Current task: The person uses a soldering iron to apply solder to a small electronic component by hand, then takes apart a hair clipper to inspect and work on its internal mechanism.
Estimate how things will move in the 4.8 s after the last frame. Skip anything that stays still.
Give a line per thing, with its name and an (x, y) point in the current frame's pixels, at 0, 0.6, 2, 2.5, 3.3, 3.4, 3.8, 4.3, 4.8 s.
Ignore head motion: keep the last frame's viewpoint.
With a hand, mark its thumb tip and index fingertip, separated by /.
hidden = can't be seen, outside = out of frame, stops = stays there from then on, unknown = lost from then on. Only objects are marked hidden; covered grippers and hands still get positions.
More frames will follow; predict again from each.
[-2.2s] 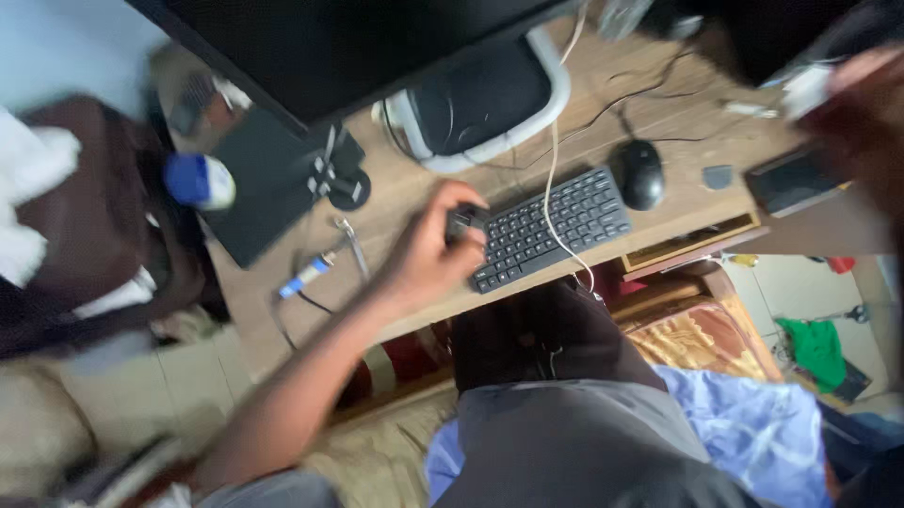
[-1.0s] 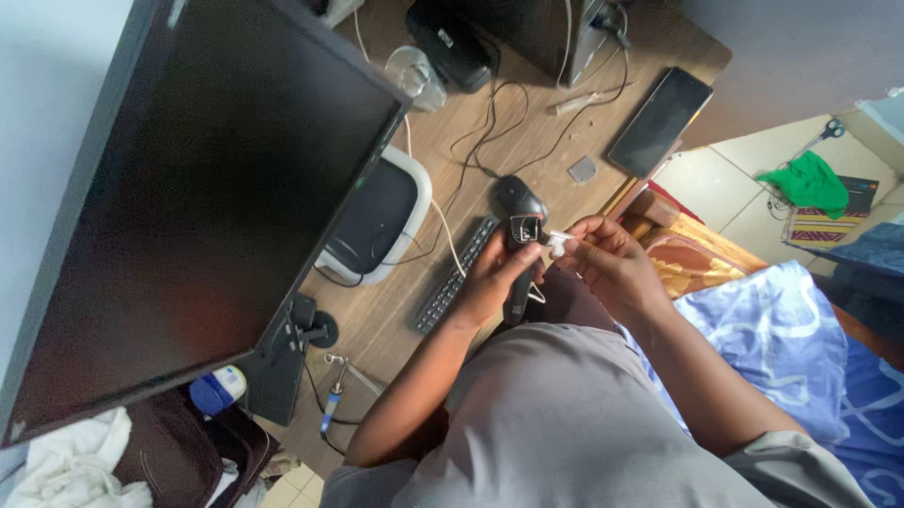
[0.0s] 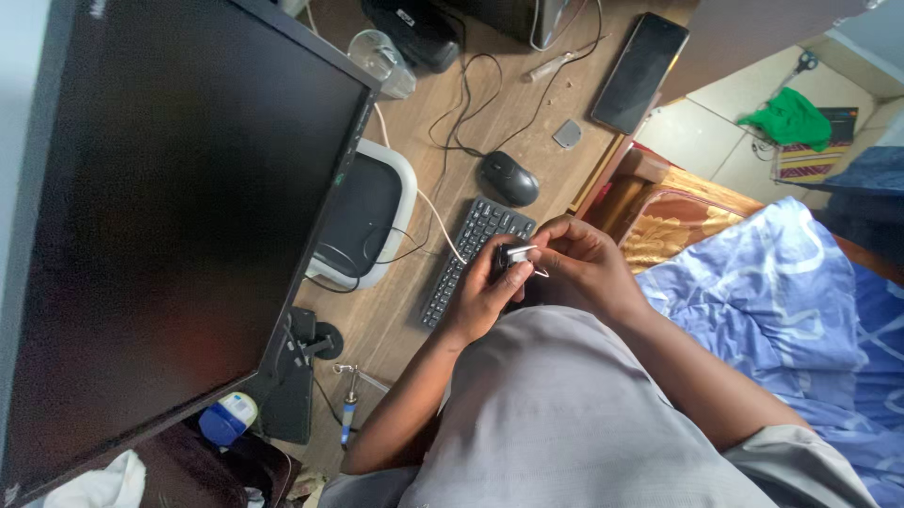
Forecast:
black hair clipper body: (503, 264) (504, 258) (475, 296) (487, 273) (612, 194) (619, 193) (637, 169) (577, 269) (475, 466)
small cutter blade with white plastic guide: (520, 254) (522, 253) (470, 264) (482, 245) (618, 180) (626, 175) (648, 156) (597, 264) (487, 455)
flat metal clipper blade plate: (566, 134) (566, 134) hidden hidden hidden hidden hidden (695, 194) (497, 410)
left hand: (526, 267)/(527, 249) (527, 270)/(522, 239) (478, 273)/(482, 247) (487, 251)/(495, 227) (629, 185)/(623, 172) (638, 180)/(632, 168) (658, 161)/(651, 148) (608, 278)/(599, 239) (496, 476)/(484, 430)
right hand: (539, 253)/(536, 246) (544, 252)/(541, 247) (560, 157)/(565, 154) (607, 193)/(608, 189) (643, 142)/(635, 138) (633, 142)/(623, 139) (615, 148)/(593, 147) (688, 205)/(680, 200) (517, 400)/(503, 388)

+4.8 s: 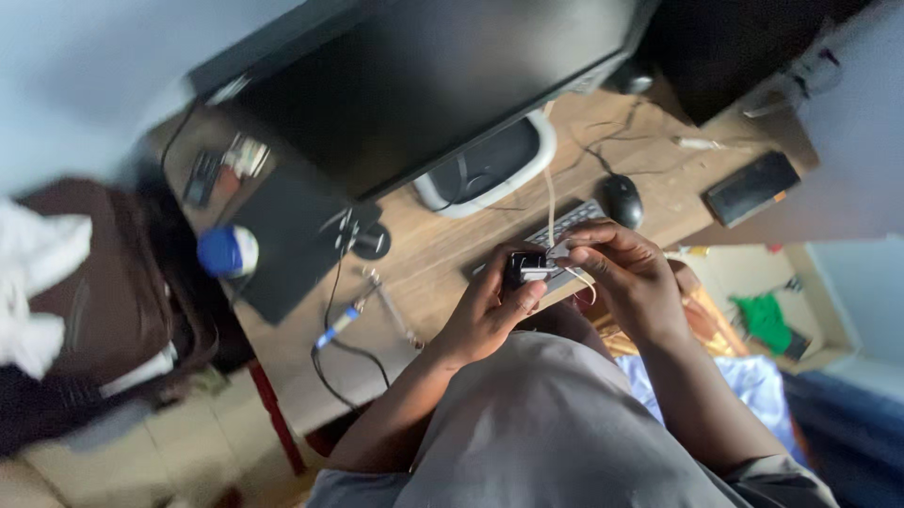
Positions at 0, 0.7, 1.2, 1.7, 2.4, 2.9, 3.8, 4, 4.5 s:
black hair clipper body: (517, 278) (480, 338) (539, 281) (579, 253) (575, 244) (573, 246) (576, 260) (569, 270) (460, 326)
small cutter blade with white plastic guide: (535, 274) (483, 314) (540, 251) (576, 226) (572, 216) (570, 218) (573, 230) (560, 242) (444, 295)
flat metal clipper blade plate: (558, 253) (490, 269) (562, 218) (598, 201) (595, 192) (594, 197) (599, 211) (586, 222) (460, 263)
small clear-handled screwdriver: (702, 144) (702, 144) (702, 144) (702, 144) (702, 144) (702, 144) (739, 158) (723, 165) (726, 174)
left hand: (539, 287)/(540, 258) (487, 324)/(496, 289) (544, 256)/(562, 235) (584, 230)/(596, 210) (580, 219)/(591, 203) (576, 222)/(586, 205) (579, 233)/(588, 218) (570, 245)/(576, 227) (450, 298)/(457, 270)
right hand: (581, 252)/(570, 243) (513, 278)/(511, 277) (722, 186)/(728, 183) (732, 174)/(730, 173) (717, 188)/(718, 188) (713, 188)/(718, 197) (734, 174)/(735, 154) (727, 174)/(723, 161) (730, 191)/(727, 180)

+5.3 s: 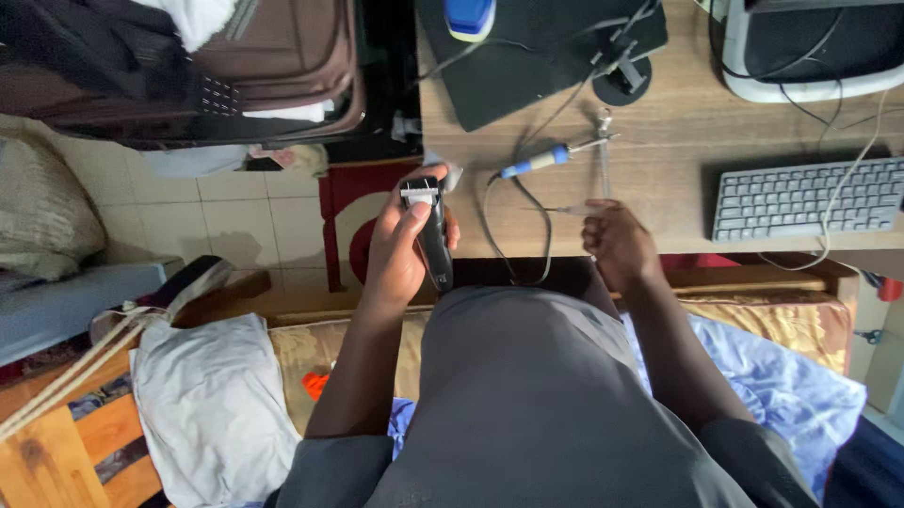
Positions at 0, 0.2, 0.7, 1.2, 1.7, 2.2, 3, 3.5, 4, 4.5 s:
black hair clipper body: (432, 237) (409, 210) (345, 61) outside (379, 10) (421, 3) outside outside (322, 34) outside
small cutter blade with white plastic guide: (420, 196) (398, 167) (353, 10) outside outside outside outside (417, 19) (347, 48) outside
flat metal clipper blade plate: (445, 171) (419, 141) outside outside outside (493, 8) (497, 30) (480, 66) (420, 62) outside
small clear-handled screwdriver: (576, 210) (529, 189) (455, 133) (451, 112) (506, 108) hidden hidden hidden (465, 61) (465, 61)
left hand: (419, 204)/(441, 172) (394, 176)/(416, 151) (344, 9)/(383, 5) outside outside outside/(494, 10) outside (400, 21)/(448, 38) (325, 47)/(386, 52) outside
right hand: (610, 206)/(593, 205) (557, 192)/(543, 193) (478, 146)/(455, 152) (451, 127)/(445, 144) (490, 117)/(495, 141) (494, 96)/(512, 112) (495, 67)/(494, 71) (468, 87)/(467, 88) (435, 97)/(430, 96) (368, 12)/(367, 14)

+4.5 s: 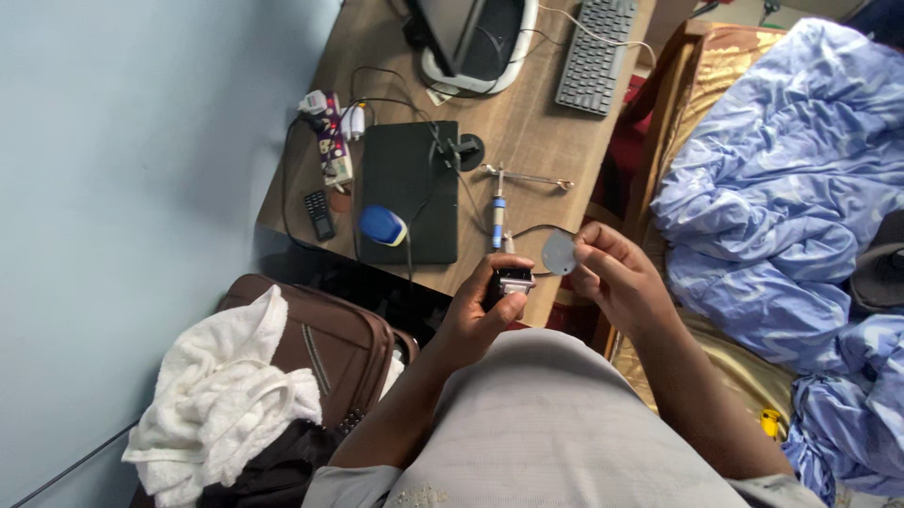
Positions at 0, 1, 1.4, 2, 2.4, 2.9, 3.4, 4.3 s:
black hair clipper body: (499, 289) (464, 275) (467, 274) (457, 276) (463, 275) (472, 281) (470, 265) (499, 262)
small cutter blade with white plastic guide: (516, 285) (470, 247) (474, 247) (465, 248) (470, 248) (479, 253) (478, 252) (511, 252)
flat metal clipper blade plate: (559, 254) (527, 253) (509, 243) (532, 228) (540, 236) (526, 220) (527, 204) (527, 204)
left hand: (519, 298)/(526, 267) (474, 252)/(477, 239) (477, 251)/(481, 241) (468, 251)/(473, 242) (474, 250)/(480, 243) (483, 257)/(486, 247) (485, 259)/(484, 242) (520, 273)/(514, 226)
right hand: (582, 249)/(579, 252) (530, 246)/(533, 251) (509, 237)/(515, 238) (542, 220)/(541, 224) (549, 235)/(549, 233) (532, 213)/(534, 212) (514, 219)/(513, 217) (530, 243)/(528, 243)

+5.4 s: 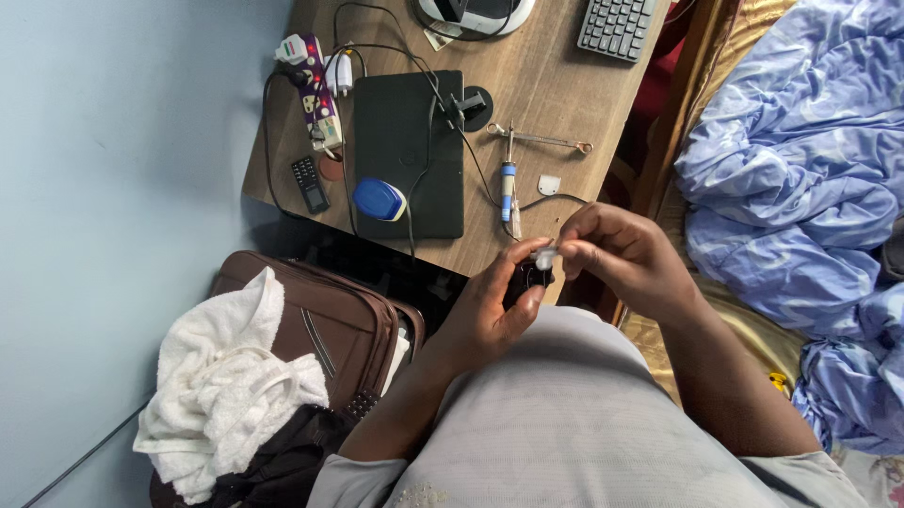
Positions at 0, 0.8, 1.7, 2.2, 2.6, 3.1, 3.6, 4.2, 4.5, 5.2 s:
black hair clipper body: (524, 281) (526, 289) (533, 300) (540, 318) (547, 320) (530, 306) stops
small cutter blade with white plastic guide: (544, 257) (548, 278) (548, 305) (557, 337) (558, 332) (550, 300) (544, 294) stops
left hand: (540, 293)/(543, 240) (540, 303)/(540, 245) (552, 321)/(544, 251) (565, 349)/(549, 281) (561, 349)/(558, 284) (554, 330)/(552, 250) (547, 314)/(557, 243) (545, 326)/(549, 243) (544, 326)/(548, 246) (549, 332)/(553, 247)
right hand: (565, 254)/(562, 253) (574, 263)/(570, 273) (576, 305)/(577, 296) (576, 342)/(579, 329) (583, 323)/(587, 310) (564, 297)/(572, 281) (557, 296)/(565, 280) (551, 296)/(564, 275) (558, 292)/(561, 276) (560, 294)/(564, 275)

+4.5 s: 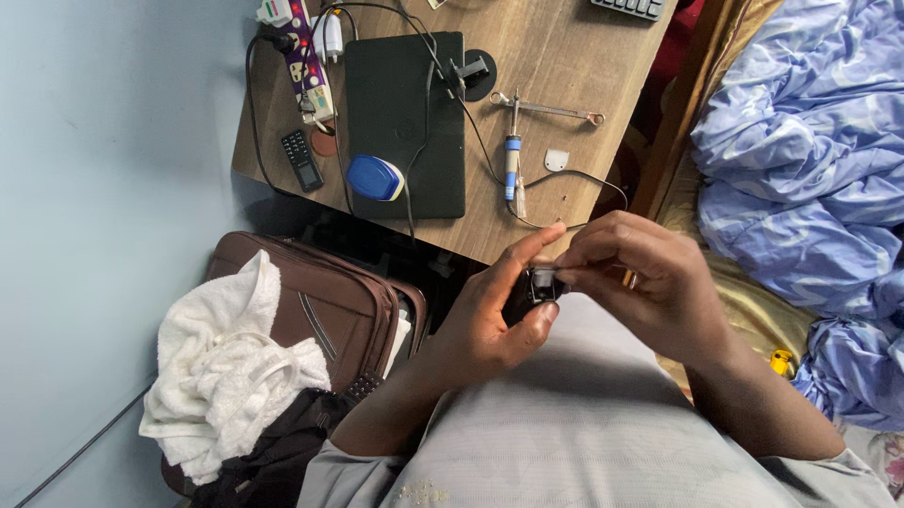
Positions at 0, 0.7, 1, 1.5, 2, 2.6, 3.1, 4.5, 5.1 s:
black hair clipper body: (530, 291) (536, 292) (533, 292) (543, 302) (553, 305) (558, 311) (562, 324) (539, 272) (534, 279)
small cutter blade with white plastic guide: (542, 277) (549, 278) (545, 282) (547, 312) (561, 316) (572, 322) (578, 333) (550, 256) (546, 240)
left hand: (550, 315)/(556, 228) (555, 322)/(562, 231) (555, 318)/(563, 225) (551, 310)/(563, 252) (577, 321)/(568, 256) (578, 327)/(569, 268) (585, 312)/(581, 277) (552, 290)/(565, 219) (547, 267)/(565, 209)
right hand: (566, 280)/(570, 263) (568, 281)/(573, 262) (568, 291)/(562, 270) (569, 314)/(583, 307) (586, 316)/(593, 308) (602, 325)/(604, 318) (606, 326)/(602, 322) (570, 261)/(578, 246) (563, 245)/(565, 221)

